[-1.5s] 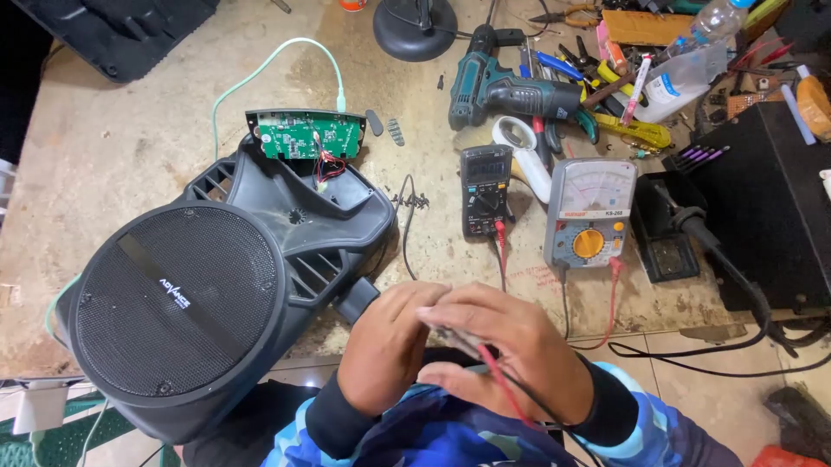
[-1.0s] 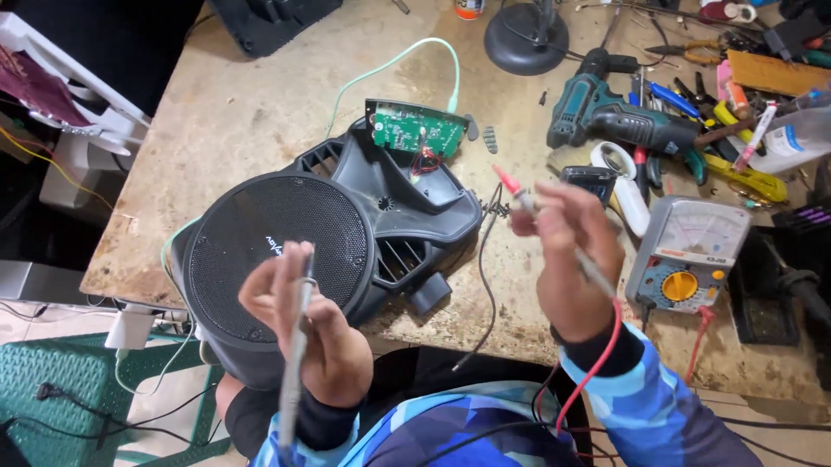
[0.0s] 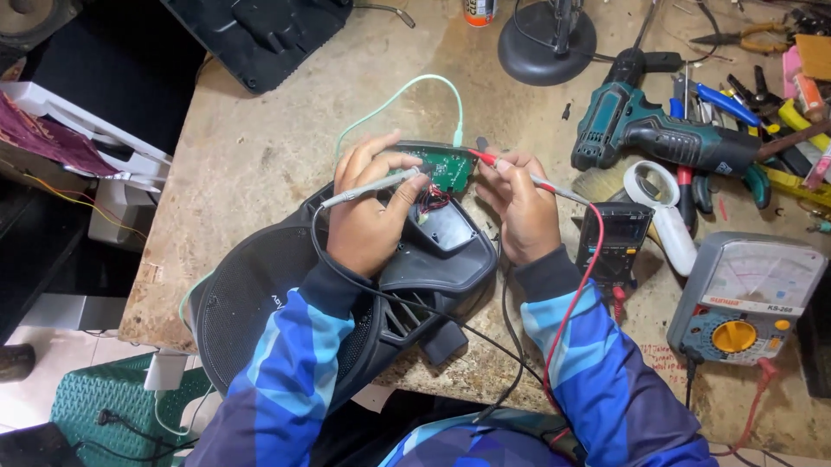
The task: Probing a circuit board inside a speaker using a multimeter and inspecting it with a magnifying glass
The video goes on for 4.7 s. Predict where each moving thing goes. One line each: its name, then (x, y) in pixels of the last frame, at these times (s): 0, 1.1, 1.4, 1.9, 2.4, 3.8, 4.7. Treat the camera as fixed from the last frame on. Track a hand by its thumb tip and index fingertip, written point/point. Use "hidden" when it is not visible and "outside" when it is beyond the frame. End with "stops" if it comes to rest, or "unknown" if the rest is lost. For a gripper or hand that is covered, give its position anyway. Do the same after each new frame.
gray multimeter probe with black lead: (374, 187) (385, 168) (378, 172) (382, 171) (391, 174) stops
right hand: (500, 162)/(499, 159) (505, 175)/(504, 172) (505, 176)/(504, 174) (502, 175)/(501, 177) (502, 179)/(503, 179) (499, 181)/(499, 181) (496, 175)/(496, 178)

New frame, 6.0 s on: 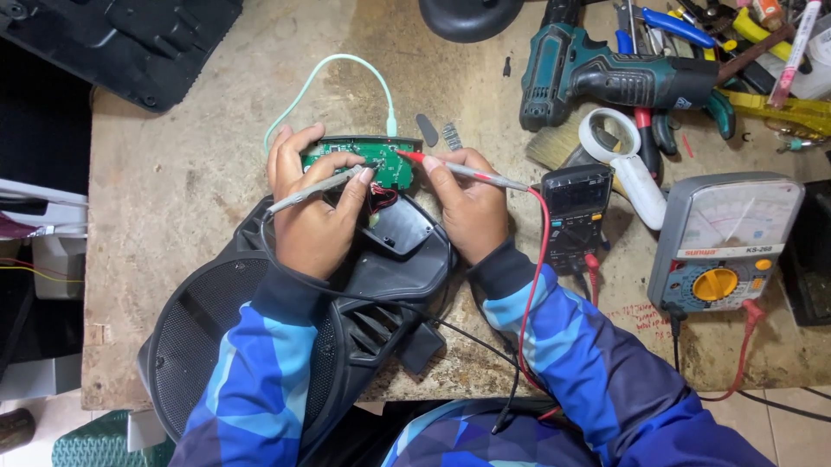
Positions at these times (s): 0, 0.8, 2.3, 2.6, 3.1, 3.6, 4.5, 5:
red-tipped multimeter probe: (462, 170) (464, 168) (486, 169) stops
gray multimeter probe with black lead: (319, 188) (319, 188) (280, 206) (264, 240) (242, 240) (241, 238) (223, 344) (288, 463)
left hand: (367, 172)/(359, 165) (367, 172)/(359, 165) (334, 175)/(325, 162) (315, 205)/(306, 188) (285, 206)/(282, 194) (281, 205)/(278, 191) (268, 292)/(266, 267) (322, 413)/(320, 386)
right hand: (432, 161)/(432, 163) (435, 157)/(437, 161) (451, 156)/(450, 154) (460, 154)/(459, 140) (451, 155)/(453, 139) (447, 156)/(450, 142) (447, 156)/(450, 142) (456, 157)/(456, 147)

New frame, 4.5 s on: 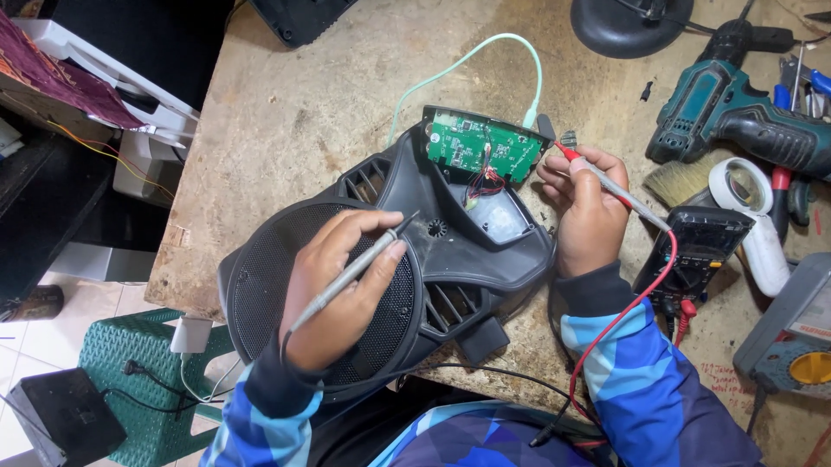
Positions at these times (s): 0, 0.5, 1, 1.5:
red-tipped multimeter probe: (612, 185) (611, 187) (630, 210) (781, 230)
gray multimeter probe with black lead: (345, 276) (371, 406) (388, 384) (366, 397)
left hand: (399, 241)/(401, 217) (414, 371)/(412, 345) (405, 372)/(406, 349) (388, 381)/(389, 360)
right hand: (574, 163)/(578, 150) (579, 167)/(581, 157) (607, 176)/(607, 146) (782, 226)/(802, 214)

